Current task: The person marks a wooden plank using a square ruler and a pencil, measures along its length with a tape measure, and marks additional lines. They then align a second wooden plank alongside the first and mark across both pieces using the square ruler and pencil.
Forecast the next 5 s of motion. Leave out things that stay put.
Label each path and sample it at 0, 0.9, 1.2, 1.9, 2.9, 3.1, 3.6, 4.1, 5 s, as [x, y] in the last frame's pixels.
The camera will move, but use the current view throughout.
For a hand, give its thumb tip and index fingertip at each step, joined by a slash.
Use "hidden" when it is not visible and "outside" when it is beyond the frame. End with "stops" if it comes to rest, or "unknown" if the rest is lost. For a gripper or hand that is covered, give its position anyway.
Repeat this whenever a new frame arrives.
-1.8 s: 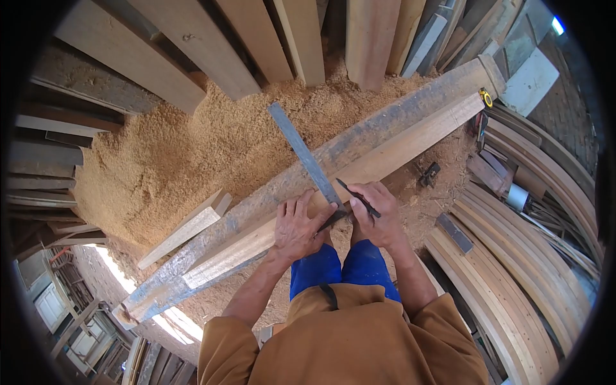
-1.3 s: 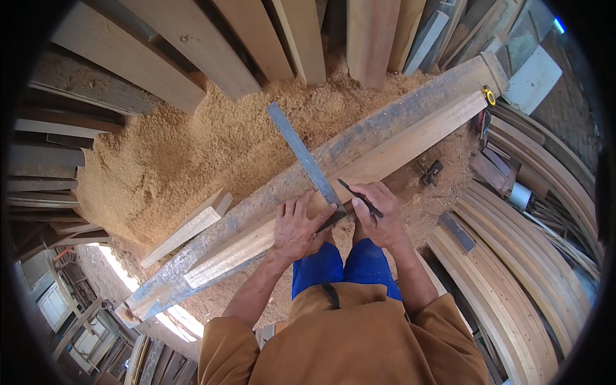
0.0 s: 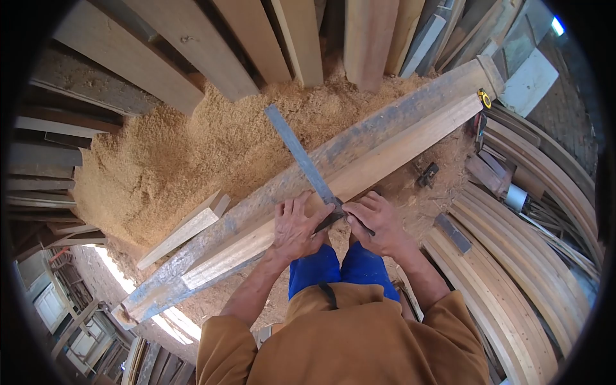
metal try square: [310, 168] [324, 168] [472, 130] [476, 82] [456, 78] stops
black pencil: [355, 217] [364, 213] [472, 177] [487, 120] [475, 176] [446, 201] hidden hidden hidden
yellow and black tape measure: [484, 99] [484, 99] [484, 99] [484, 99] [476, 156] [443, 183] [367, 237] [406, 171] [413, 154]
left hand: [319, 231]/[335, 206] [324, 232]/[324, 203] [329, 219]/[304, 189] [319, 212]/[306, 190] [306, 201]/[295, 181] [303, 203]/[291, 189] [358, 240]/[353, 230] [295, 238]/[292, 235] [292, 222]/[290, 218]
right hand: [353, 222]/[349, 209] [351, 205]/[346, 212] [476, 163]/[467, 169] [485, 105]/[480, 106] [486, 149]/[471, 149] [453, 172]/[433, 176] [364, 246]/[360, 227] [403, 171]/[408, 153] [407, 154]/[413, 140]

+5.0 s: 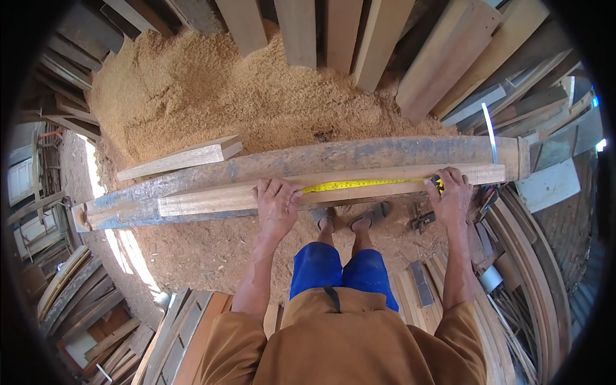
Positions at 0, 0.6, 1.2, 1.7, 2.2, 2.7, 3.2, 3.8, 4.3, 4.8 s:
yellow and black tape measure: [437, 184] [436, 185] [436, 185] [436, 187] [455, 185] [455, 186] [454, 187] [453, 186] [497, 183] [497, 178]
left hand: [297, 194]/[298, 189] [296, 192]/[297, 189] [295, 193]/[298, 188] [296, 192]/[297, 189] [321, 188]/[323, 185] [321, 187]/[323, 184] [320, 188]/[322, 183] [317, 188]/[320, 184] [314, 188]/[317, 185] [307, 188]/[310, 185]
right hand: [429, 183]/[439, 174] [428, 185]/[437, 175] [428, 186]/[438, 176] [428, 187]/[438, 177] [447, 185]/[456, 175] [446, 187]/[455, 177] [445, 187]/[453, 178] [444, 186]/[452, 177] [487, 181]/[494, 174] [493, 178]/[500, 171]

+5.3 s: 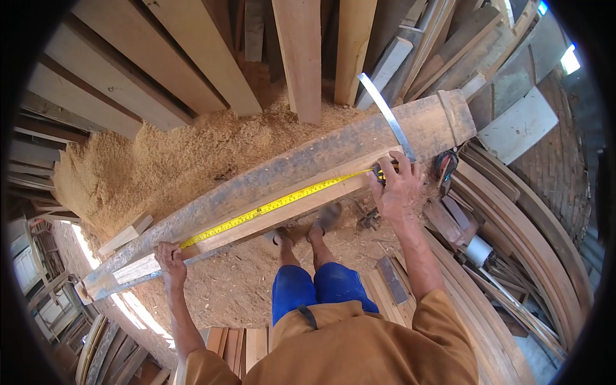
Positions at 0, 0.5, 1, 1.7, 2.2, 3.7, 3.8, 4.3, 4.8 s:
yellow and black tape measure: [380, 172] [379, 170] [368, 175] [293, 196] [267, 208] [251, 217] stops
right hand: [372, 176]/[382, 161] [372, 173]/[381, 158] [367, 171]/[377, 152] [314, 183]/[324, 166] [291, 194]/[306, 168] [265, 208]/[270, 192] stops

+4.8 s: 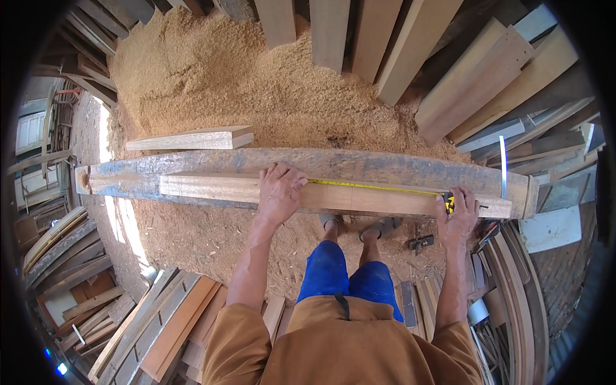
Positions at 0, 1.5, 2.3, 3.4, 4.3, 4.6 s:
black pencil: hidden [349, 220] [349, 214] [350, 212] [407, 218] [372, 209]
yellow and black tape measure: [449, 203] [393, 202] [393, 200] [394, 199] [420, 198] [420, 202]
right hand: [440, 200]/[455, 188] [336, 200]/[340, 195] [334, 195]/[339, 189] [334, 194]/[339, 187] [406, 200]/[409, 183] [365, 194]/[369, 181]

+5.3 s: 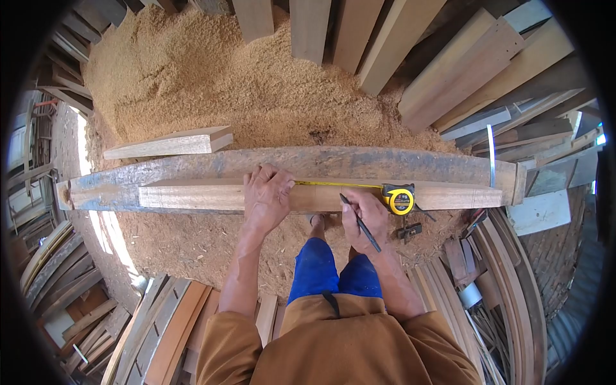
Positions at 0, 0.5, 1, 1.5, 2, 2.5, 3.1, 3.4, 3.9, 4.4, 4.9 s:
metal try square: [493, 165] [493, 165] [493, 165] [493, 165] [493, 165] [493, 165] [493, 165] [491, 169] [527, 208] [347, 182] [330, 164]
black pencil: [360, 222] [357, 216] [356, 214] [358, 214] [392, 210] [490, 223] [485, 208] [483, 204] [500, 248] [362, 240] [334, 226]
yellow and black tape measure: [399, 199] [399, 199] [400, 198] [399, 198] [383, 198] [487, 205] [510, 192] stops
left hand: [288, 184]/[289, 180] [288, 183]/[288, 180] [288, 185]/[289, 179] [288, 185]/[288, 179] [289, 183]/[289, 179] [299, 209]/[289, 178] [288, 203]/[284, 184] [298, 201]/[293, 181] [302, 203]/[294, 174] [305, 223]/[304, 179] [297, 225]/[326, 207]
right hand: [344, 206]/[348, 196] [341, 199]/[346, 193] [340, 198]/[346, 193] [341, 199]/[346, 195] [376, 207]/[389, 180] [484, 209]/[495, 197] [505, 197]/[511, 197] [479, 199]/[477, 207] [505, 234]/[502, 235] [341, 235]/[340, 236] [314, 214]/[315, 216]

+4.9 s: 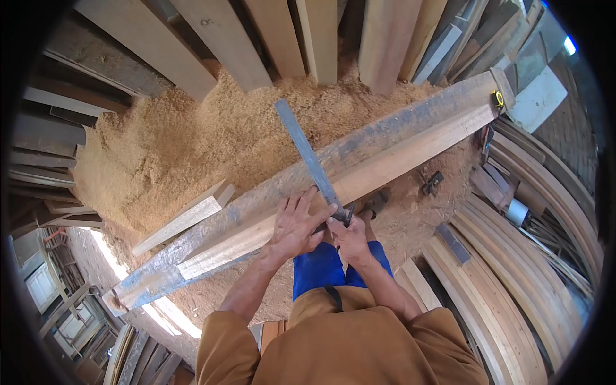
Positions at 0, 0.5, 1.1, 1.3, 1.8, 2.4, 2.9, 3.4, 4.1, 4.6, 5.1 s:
metal try square: [317, 170] [317, 166] [318, 165] [318, 165] [319, 166] [319, 166] [318, 167] [301, 175] stops
black pencil: [350, 218] [353, 215] [353, 215] [365, 216] [361, 201] [369, 209] [367, 222] [370, 218] [362, 213] [339, 211] [340, 209]
left hand: [319, 233]/[335, 206] [322, 230]/[339, 205] [323, 231]/[339, 205] [323, 231]/[340, 204] [324, 230]/[340, 204] [322, 230]/[338, 205] [324, 231]/[338, 205] [308, 239]/[321, 214] [313, 237]/[326, 212] stops
right hand: [328, 217]/[330, 218] [331, 215]/[336, 215] [331, 216]/[336, 216] [351, 212]/[349, 210] [357, 204]/[357, 193] [365, 212]/[362, 203] [362, 221]/[362, 219] [362, 216]/[362, 211] [355, 213]/[355, 205] [335, 214]/[334, 201] [338, 212]/[334, 199]

